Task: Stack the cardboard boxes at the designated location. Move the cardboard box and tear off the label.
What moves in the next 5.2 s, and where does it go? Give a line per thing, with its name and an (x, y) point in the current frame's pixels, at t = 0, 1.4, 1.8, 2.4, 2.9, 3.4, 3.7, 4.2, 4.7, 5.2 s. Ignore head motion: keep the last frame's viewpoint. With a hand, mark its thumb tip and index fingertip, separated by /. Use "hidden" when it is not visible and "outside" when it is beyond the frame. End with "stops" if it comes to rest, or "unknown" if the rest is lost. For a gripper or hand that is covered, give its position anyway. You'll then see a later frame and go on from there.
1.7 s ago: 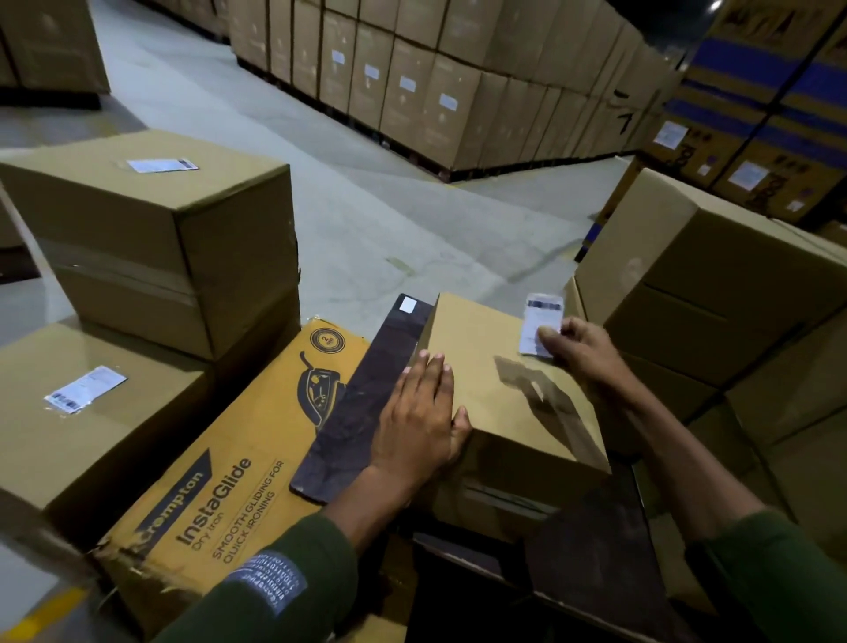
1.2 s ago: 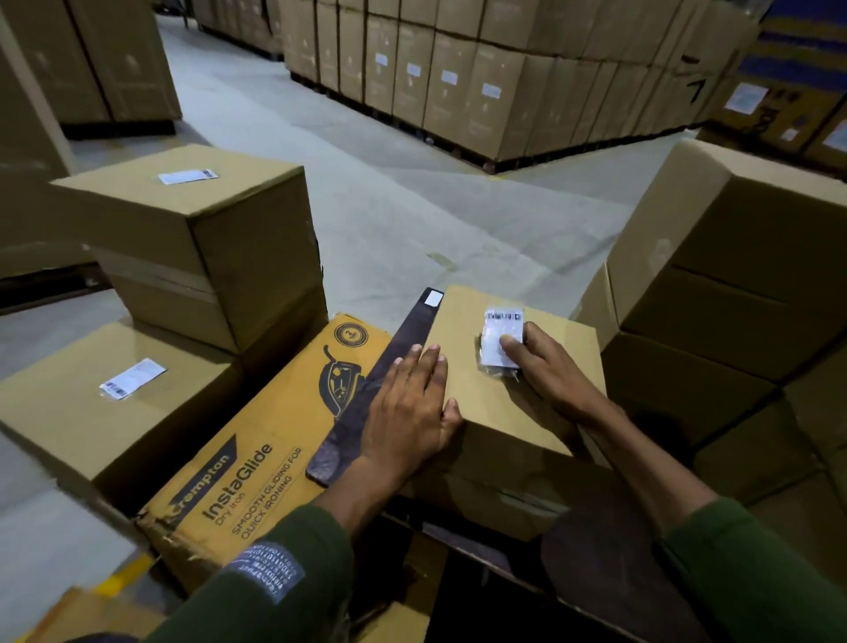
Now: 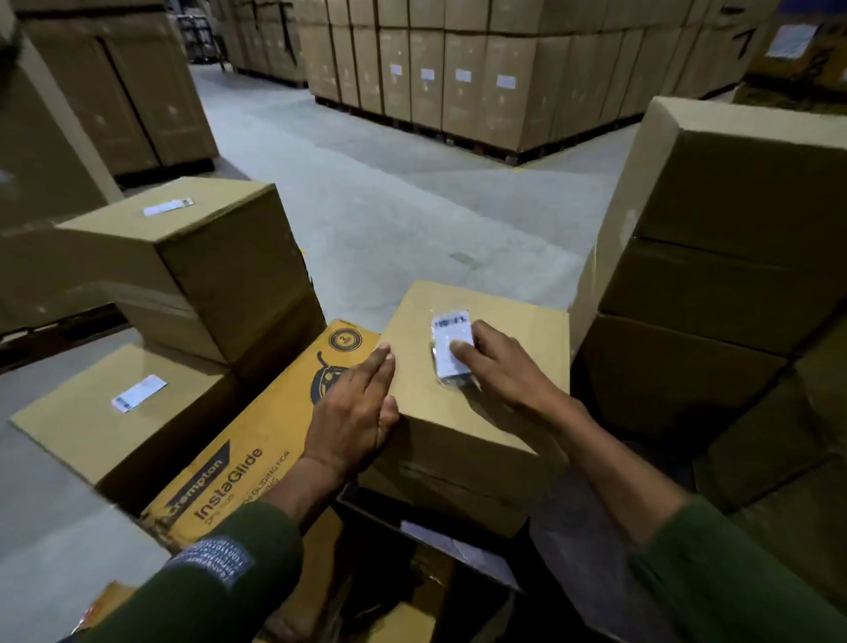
plain brown cardboard box: (470, 404) (452, 426) (452, 426) (452, 426) (452, 426) (452, 426) (460, 410) (497, 340) (504, 286) (506, 281)
white barcode label: (453, 345) (480, 326) (232, 379) outside hidden hidden hidden hidden hidden hidden
left hand: (389, 393)/(387, 361) (395, 403)/(365, 344) (155, 472)/(105, 416) outside (85, 572)/(38, 518) (368, 432)/(357, 367) (422, 429)/(407, 362) (462, 361)/(445, 308) (484, 299)/(474, 258) (489, 296)/(477, 259)
right hand: (456, 341)/(468, 357) (482, 330)/(482, 341) (247, 384)/(267, 408) outside (136, 521)/(146, 517) (388, 401)/(391, 401) (476, 440)/(488, 390) (529, 365)/(522, 317) (543, 317)/(536, 271) (540, 307)/(540, 270)

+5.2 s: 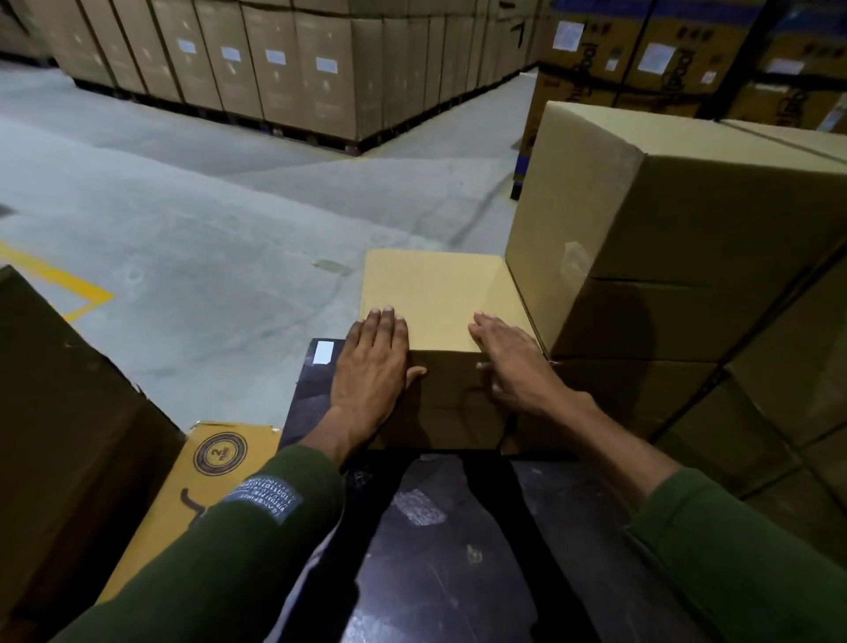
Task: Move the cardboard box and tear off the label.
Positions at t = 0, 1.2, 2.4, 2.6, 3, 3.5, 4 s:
plain brown cardboard box: (46, 411) (46, 411) (46, 411) (46, 411) (46, 411) (46, 411) outside
left hand: (421, 366)/(391, 318) (424, 368)/(400, 316) (427, 372)/(404, 317) (422, 380)/(394, 322) (276, 456)/(229, 398) outside outside
right hand: (484, 364)/(472, 318) (472, 368)/(472, 332) (474, 374)/(477, 328) (469, 377)/(477, 325) (423, 383)/(427, 343) (174, 481)/(152, 425) outside

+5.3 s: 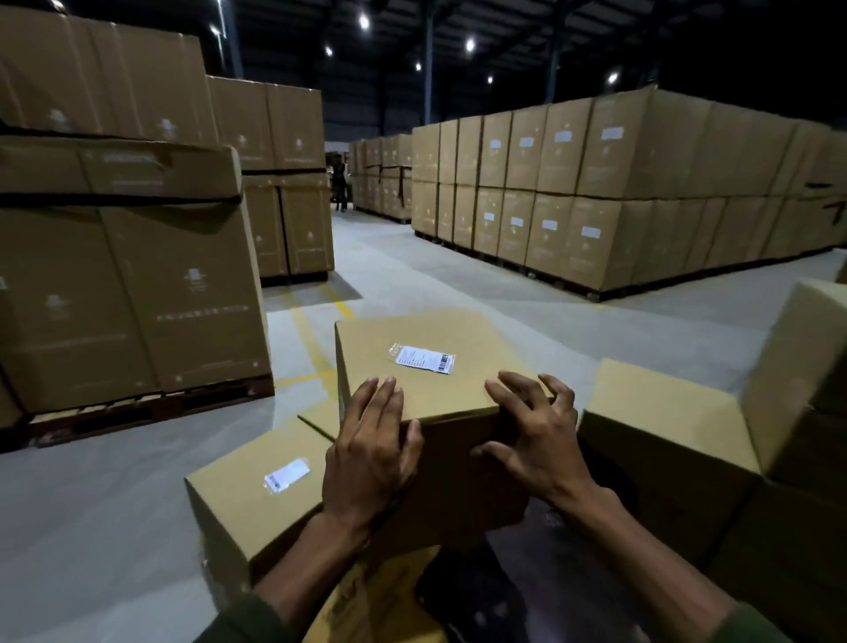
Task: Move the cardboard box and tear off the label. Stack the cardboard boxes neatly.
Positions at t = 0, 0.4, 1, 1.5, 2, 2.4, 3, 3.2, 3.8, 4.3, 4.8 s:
plain brown cardboard box: (437, 424) (525, 541) (652, 628) (651, 611) (676, 626) (678, 631) (666, 625) (667, 629) (674, 634) (683, 634) (693, 642)
white barcode label: (423, 359) (539, 492) (672, 576) (660, 559) (658, 558) (659, 551) (668, 522) (639, 500) (656, 505) (695, 546) (688, 559)
left hand: (411, 421)/(398, 395) (515, 602)/(500, 544) outside/(601, 585) (617, 624)/(585, 574) (618, 629)/(589, 574) (618, 632)/(589, 572) (617, 625)/(586, 568) (614, 627)/(584, 566) stops
right hand: (474, 453)/(491, 384) outside/(634, 553) outside (698, 576)/(707, 564) (644, 558)/(677, 567) (644, 563)/(676, 557) (668, 517)/(662, 521) (638, 492)/(630, 491) (659, 502)/(649, 503) (694, 535)/(685, 536) (685, 547)/(677, 553)

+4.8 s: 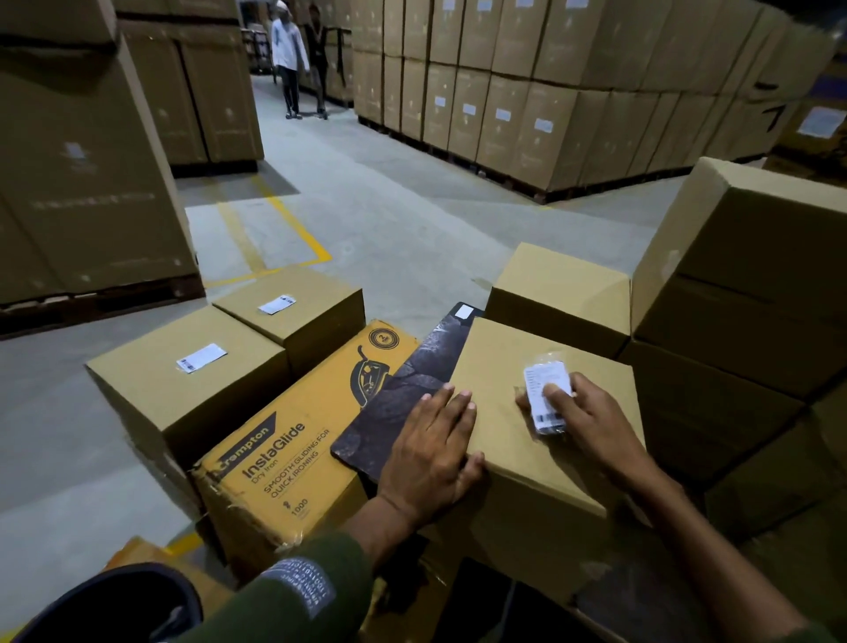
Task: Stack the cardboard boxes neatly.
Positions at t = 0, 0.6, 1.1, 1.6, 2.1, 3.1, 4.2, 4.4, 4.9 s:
plain brown cardboard box: (540, 453) (539, 457) (531, 477) (531, 477) (531, 477) (531, 477) (642, 485) (655, 488) (693, 494)
white barcode label: (548, 395) (541, 411) (483, 379) (128, 498) hidden hidden hidden hidden hidden
left hand: (480, 445)/(467, 405) (480, 445)/(467, 407) (431, 450)/(403, 390) (56, 601)/(11, 566) outside (452, 465)/(445, 393) (592, 482)/(592, 415) (613, 485)/(611, 421) (647, 492)/(644, 428)
right hand: (547, 386)/(542, 392) (538, 404)/(536, 412) (491, 377)/(476, 376) (143, 495)/(149, 500) (72, 591)/(79, 573) (532, 436)/(530, 422) (684, 526)/(716, 472) (706, 533)/(737, 478) (744, 543)/(771, 487)

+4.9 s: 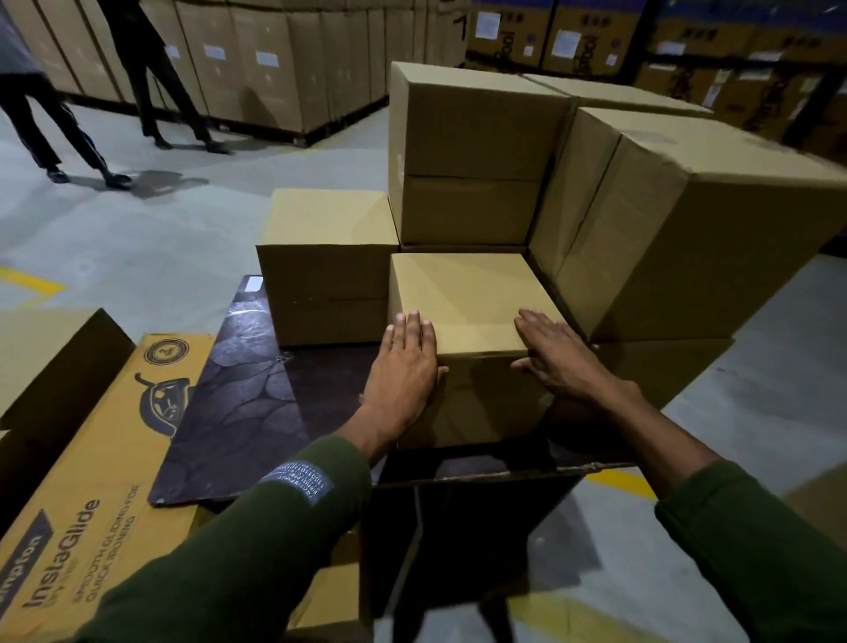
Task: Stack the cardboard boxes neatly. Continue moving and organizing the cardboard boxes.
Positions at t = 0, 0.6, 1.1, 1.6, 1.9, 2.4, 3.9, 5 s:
plain brown cardboard box: (472, 347) (482, 342) (483, 340) (484, 341) (484, 341) (488, 342) (439, 352) (439, 352)
plain brown cardboard box: (16, 477) (16, 477) (16, 477) (16, 477) (16, 477) (16, 477) (16, 477) outside
left hand: (445, 363)/(425, 315) (451, 358)/(432, 309) (453, 359)/(434, 310) (452, 358)/(434, 310) (452, 358)/(434, 309) (451, 363)/(435, 311) (72, 528)/outside outside
right hand: (514, 362)/(517, 315) (518, 355)/(523, 310) (520, 354)/(525, 308) (521, 354)/(525, 308) (521, 354)/(525, 310) (518, 358)/(525, 311) (158, 468)/(157, 446) outside

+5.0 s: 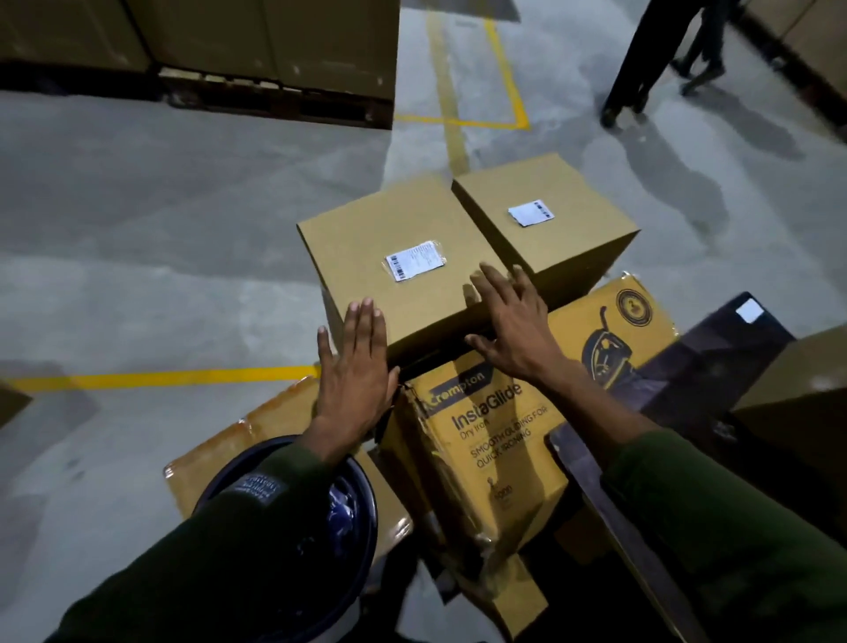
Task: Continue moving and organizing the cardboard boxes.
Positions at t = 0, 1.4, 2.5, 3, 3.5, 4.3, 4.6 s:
plain brown cardboard box: (404, 281) (385, 291) outside outside outside outside outside
white barcode label: (414, 261) (388, 211) outside outside outside outside outside
left hand: (398, 367)/(372, 309) (350, 360)/(320, 289) (730, 593)/(781, 518) (786, 560)/(776, 458) (803, 522)/(774, 421) (784, 500)/(771, 422) (795, 504)/(773, 422)
right hand: (469, 337)/(477, 275) (468, 322)/(482, 257) outside outside outside outside outside

